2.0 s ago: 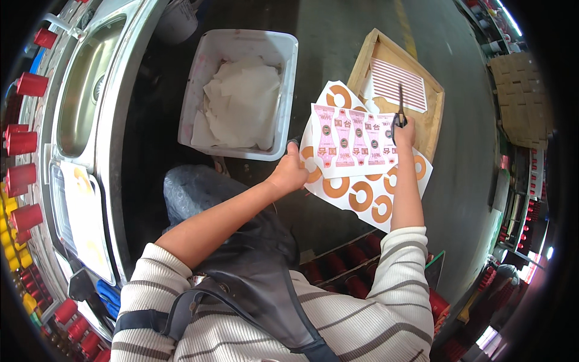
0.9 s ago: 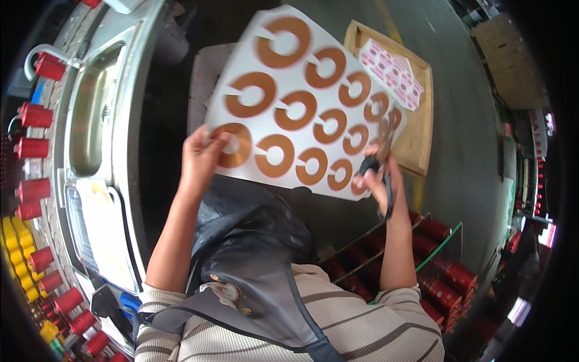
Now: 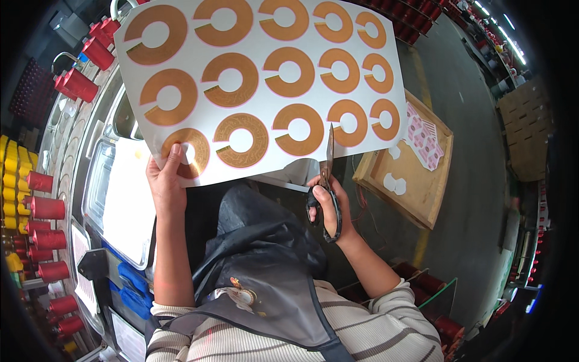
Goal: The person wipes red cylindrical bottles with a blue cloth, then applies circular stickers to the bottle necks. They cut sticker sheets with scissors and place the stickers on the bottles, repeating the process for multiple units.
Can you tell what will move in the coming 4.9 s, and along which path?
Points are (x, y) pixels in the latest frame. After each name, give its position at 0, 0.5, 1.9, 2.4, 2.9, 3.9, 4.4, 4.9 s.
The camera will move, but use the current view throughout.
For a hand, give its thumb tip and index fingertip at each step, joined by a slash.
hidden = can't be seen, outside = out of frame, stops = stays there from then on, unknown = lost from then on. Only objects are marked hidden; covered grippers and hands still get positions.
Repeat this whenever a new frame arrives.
black-handled scissors: (327, 181) (317, 186) (360, 206) (359, 202) (362, 197) (382, 185) (387, 177) (388, 167)
large sheet of gold ring stickers: (267, 80) (258, 83) (332, 162) (332, 161) (332, 164) (338, 154) stops
left hand: (175, 146)/(176, 140) (170, 152)/(171, 146) (281, 170)/(280, 168) (280, 170)/(277, 168) (279, 175)/(277, 172) (300, 166)/(299, 163) (299, 168)/(297, 166) (299, 171)/(298, 169)
right hand: (315, 187)/(310, 185) (313, 190)/(310, 192) (353, 205)/(350, 207) (354, 200)/(350, 201) (357, 195)/(349, 200) (377, 186)/(369, 188) (387, 183)/(378, 184) (391, 166)/(379, 168)

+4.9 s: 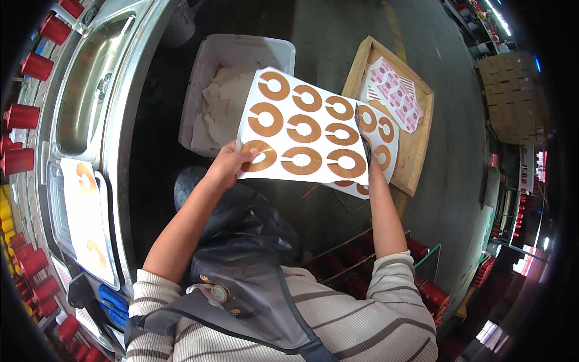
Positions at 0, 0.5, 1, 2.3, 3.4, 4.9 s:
black-handled scissors: (362, 136) (361, 134) (375, 117) hidden (364, 279) hidden
large sheet of gold ring stickers: (303, 129) (304, 127) (317, 112) (259, 121) (69, 192) (83, 95)
small sheet of six gold ring stickers: (377, 145) (377, 145) (377, 145) (388, 136) (157, 93) (88, 99)
left hand: (257, 149)/(256, 145) (257, 149)/(256, 145) (270, 132)/(268, 127) (220, 146)/(220, 143) (120, 160)/(122, 138) (80, 313)/(74, 303)
right hand: (365, 130)/(350, 132) (361, 123)/(347, 125) (362, 104)/(349, 107) (417, 156)/(417, 157) (255, 117)/(251, 113) (118, 113)/(106, 93)

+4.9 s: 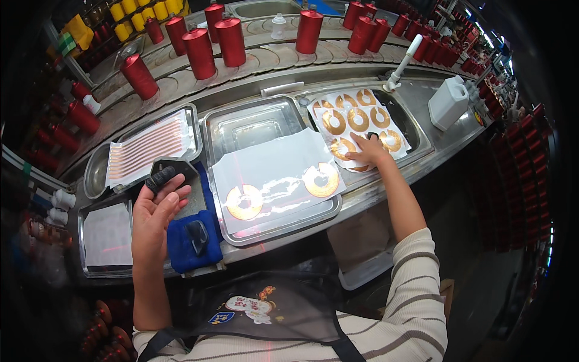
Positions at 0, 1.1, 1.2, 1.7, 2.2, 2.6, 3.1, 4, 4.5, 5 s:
large sheet of gold ring stickers: (358, 122) (346, 116) stops
small dark squeegee: (198, 237) (196, 230) (195, 230) (262, 205) (205, 218) (144, 228) (144, 221) (144, 221) (144, 221) hidden
red cylindrical bottle: (200, 54) (200, 54) (200, 54) (109, 107) (72, 150) (88, 201) (82, 205) (68, 226) stops
white cover paper: (108, 235) (108, 235) (108, 235) (108, 235) (108, 235) (108, 235) (108, 235) (108, 235) (92, 240) (87, 227)
left hand: (173, 193)/(171, 174) (133, 180)/(129, 168) (133, 155)/(131, 146) (113, 81)/(90, 85) (76, 133)/(68, 125) (116, 209)/(96, 185) (108, 231)/(101, 204) (115, 264)/(111, 251) (104, 247)/(103, 245) (67, 206)/(69, 203)
right hand: (346, 157)/(351, 133) (210, 233)/(208, 208) (208, 233)/(203, 212) (273, 193)/(270, 186) (199, 205)/(201, 210) (136, 249)/(131, 195) (124, 236)/(128, 194) (142, 237)/(149, 207) (149, 228)/(150, 199) (152, 224)/(151, 197)

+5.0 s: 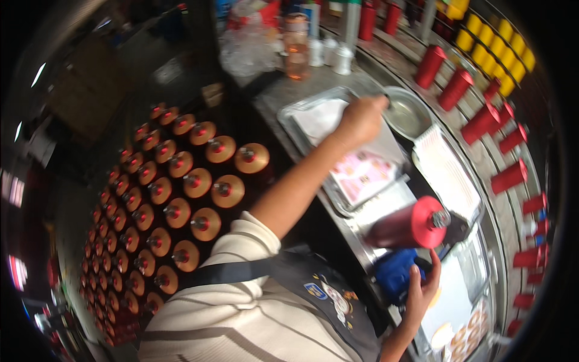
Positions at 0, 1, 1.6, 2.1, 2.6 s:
red cylindrical bottle: (409, 226) (409, 226) (409, 226) (404, 243) (423, 237)
white cover paper: (355, 131) (411, 95) (499, 171) hidden hidden
left hand: (376, 112)/(380, 111) (476, 64)/(471, 56) (512, 252)/(523, 237) (458, 218)/(445, 177) (445, 224)/(441, 208)
right hand: (413, 268)/(431, 251) (478, 193)/(488, 175) (494, 203)/(499, 195) unknown

